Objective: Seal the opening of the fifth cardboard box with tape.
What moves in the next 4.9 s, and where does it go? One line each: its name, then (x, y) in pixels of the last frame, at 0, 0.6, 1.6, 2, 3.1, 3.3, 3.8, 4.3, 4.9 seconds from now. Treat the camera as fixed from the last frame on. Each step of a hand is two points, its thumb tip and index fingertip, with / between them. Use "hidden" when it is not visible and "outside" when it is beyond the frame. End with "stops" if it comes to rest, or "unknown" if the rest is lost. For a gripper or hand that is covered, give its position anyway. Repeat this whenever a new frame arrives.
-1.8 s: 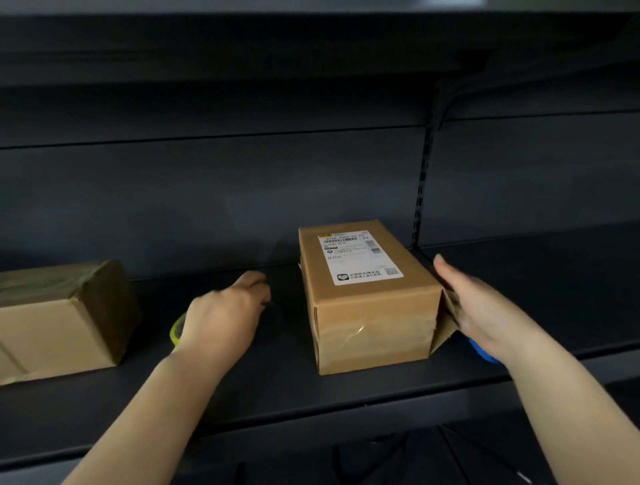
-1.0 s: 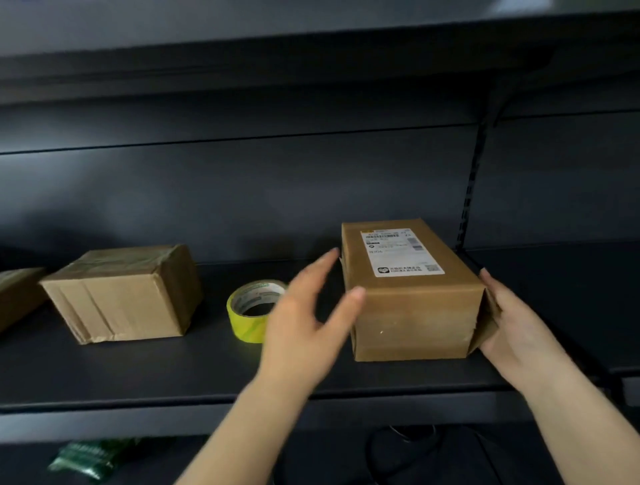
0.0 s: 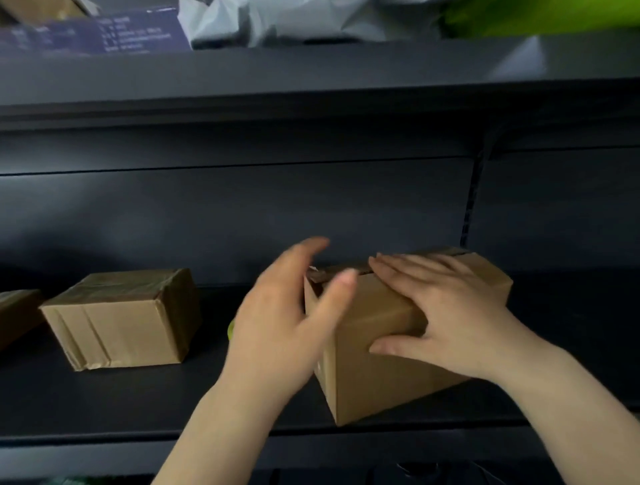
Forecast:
brown cardboard box with white shipping label: (400, 335) (422, 328) (397, 319) (334, 313) (331, 310) stops
yellowish roll of clear tape: (232, 330) (232, 330) (201, 269) (254, 210) (288, 194) (290, 192) (299, 194) (296, 190) (306, 190)
left hand: (352, 274)/(340, 238) (388, 306)/(373, 258) (229, 303)/(222, 287) (275, 255)/(268, 225) (310, 229)/(313, 207) (312, 232)/(314, 212) (319, 242)/(319, 223) (324, 242)/(317, 224) (331, 243)/(324, 228)
right hand: (369, 351)/(361, 245) (368, 323)/(369, 254) (417, 302)/(421, 249) (345, 292)/(367, 240) (342, 195)/(347, 161) (346, 202)/(349, 175) (361, 189)/(360, 168) (358, 190)/(355, 187) (371, 192)/(372, 178)

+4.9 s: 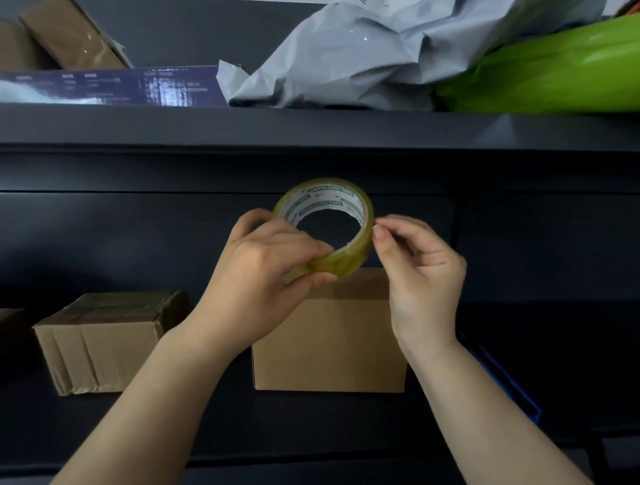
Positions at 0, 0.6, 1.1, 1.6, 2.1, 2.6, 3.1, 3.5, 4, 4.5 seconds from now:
yellowish roll of clear tape: (323, 228) (322, 230) (319, 237) (321, 243) (314, 237) (323, 239) (329, 240) (330, 239) (318, 229) (323, 226)
left hand: (335, 273)/(328, 258) (332, 274)/(327, 261) (329, 282)/(326, 273) (335, 286)/(329, 275) (331, 279)/(325, 272) (338, 283)/(334, 273) (342, 281)/(337, 273) (345, 279)/(337, 272) (333, 265)/(327, 258) (336, 254)/(314, 249)
right hand: (372, 228)/(374, 217) (372, 235)/(371, 210) (368, 241)/(365, 242) (370, 246)/(370, 229) (355, 248)/(361, 231) (368, 245)/(373, 231) (383, 241)/(377, 231) (377, 233)/(373, 238) (383, 225)/(377, 202) (368, 212)/(366, 211)

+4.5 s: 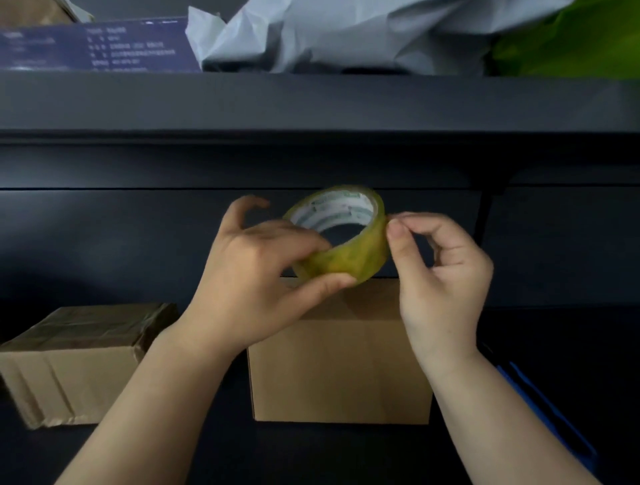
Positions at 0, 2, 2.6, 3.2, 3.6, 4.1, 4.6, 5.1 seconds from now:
yellowish roll of clear tape: (335, 236) (195, 279) (198, 302) (180, 280) (190, 287) (194, 293) (193, 308) (208, 343)
left hand: (353, 275)/(323, 264) (229, 245)/(241, 254) (239, 270)/(230, 275) (222, 244)/(211, 257) (230, 254)/(213, 265) (241, 259)/(215, 285) (244, 276)/(210, 299) (254, 308)/(251, 314)
right hand: (394, 220)/(392, 219) (439, 263)/(454, 266) (439, 281)/(452, 281) (444, 253)/(454, 257) (441, 266)/(447, 268) (438, 276)/(444, 280) (437, 291)/(445, 295) (417, 320)/(399, 323)

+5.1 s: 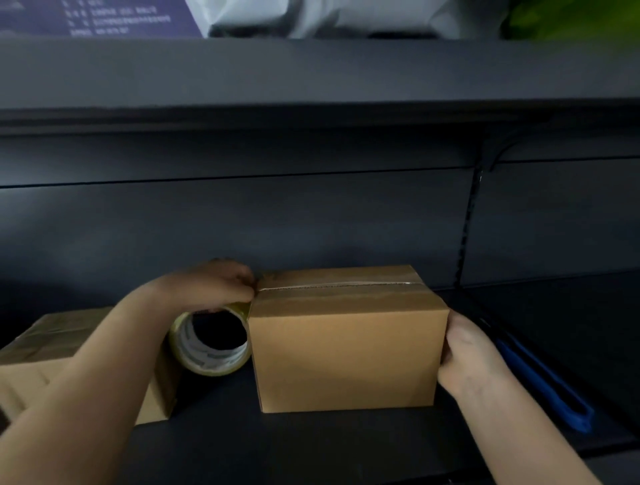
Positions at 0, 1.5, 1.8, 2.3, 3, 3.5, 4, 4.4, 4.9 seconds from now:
brown cardboard box with white shipping label: (348, 338) (348, 338) (348, 338) (348, 338) (367, 341) (359, 355) (368, 354) stops
yellowish roll of clear tape: (212, 338) (232, 355) (234, 356) (235, 357) (243, 369) (248, 376) (255, 373) (256, 372) (255, 363)
blue utility knife: (540, 380) (540, 380) (540, 380) (538, 378) (535, 375) (527, 375) (270, 348) (330, 365) (528, 378)
left hand: (256, 299)/(254, 305) (263, 302)/(270, 317) (267, 301)/(272, 317) (265, 302)/(274, 316) (263, 306)/(270, 323) (265, 310)/(274, 323) (279, 308)/(284, 317) (284, 306)/(290, 312) (286, 303)/(292, 305)
right hand: (420, 299)/(402, 304) (467, 259)/(432, 274) (268, 327)/(268, 271) (424, 273)/(406, 261) (530, 344)/(546, 350) (506, 348)/(499, 347) (332, 363)/(263, 287) (353, 381)/(316, 340) (497, 347)/(509, 312)

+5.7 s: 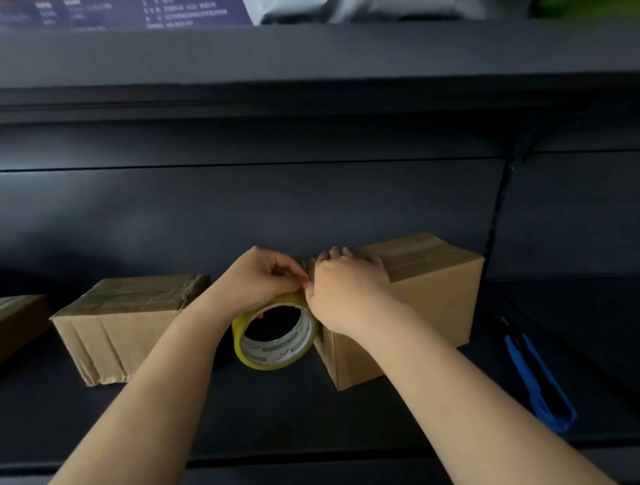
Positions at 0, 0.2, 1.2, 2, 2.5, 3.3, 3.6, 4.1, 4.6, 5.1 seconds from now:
brown cardboard box with white shipping label: (405, 300) (402, 300) (399, 317) (395, 317) (395, 317) (395, 317) (395, 317) (395, 317) (395, 316) (356, 278)
yellowish roll of clear tape: (275, 331) (216, 345) (261, 349) (291, 258) (310, 236) (233, 268) (243, 290) (271, 312) (272, 314) (223, 257)
small creased, taped cardboard box: (125, 327) (78, 319) (44, 321) (44, 321) (44, 321) (86, 276) (135, 298) stops
left hand: (305, 281)/(314, 282) (258, 306)/(270, 304) (296, 310)/(314, 252) (319, 197)/(334, 138) (307, 251)/(315, 254) (273, 237)/(251, 250) (289, 264)/(259, 272) (312, 292)/(295, 300) (315, 290)/(290, 301) (225, 218)/(214, 248)
right hand: (315, 280)/(321, 244) (326, 283)/(327, 243) (453, 259)/(445, 241) (313, 224)/(309, 210) (354, 188)/(347, 200) (504, 224)/(508, 235) (488, 250)/(492, 257) (488, 275)/(474, 271) (324, 325)/(298, 243) (343, 282)/(321, 167)

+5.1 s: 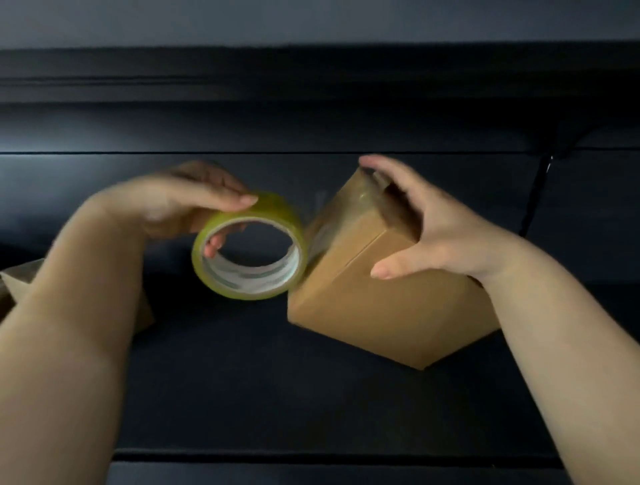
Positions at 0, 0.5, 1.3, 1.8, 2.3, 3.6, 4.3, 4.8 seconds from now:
brown cardboard box with white shipping label: (385, 275) (388, 277) (410, 296) (389, 271) (410, 309) (386, 262) (444, 284) (413, 263)
yellowish roll of clear tape: (251, 247) (259, 260) (303, 258) (234, 267) (248, 300) (242, 269) (339, 259) (297, 232)
left hand: (257, 204)/(241, 237) (323, 215)/(275, 249) (356, 210)/(319, 240) (259, 237)/(231, 253) (299, 274)/(255, 283) (295, 229)/(256, 252) (391, 210)/(348, 242) (295, 174)/(267, 218)
right hand: (379, 278)/(356, 154) (423, 254)/(431, 169) (337, 268)/(319, 197) (439, 228)/(403, 155) (492, 288)/(464, 219) (423, 234)/(396, 155) (387, 263)/(353, 191) (449, 241)/(395, 142)

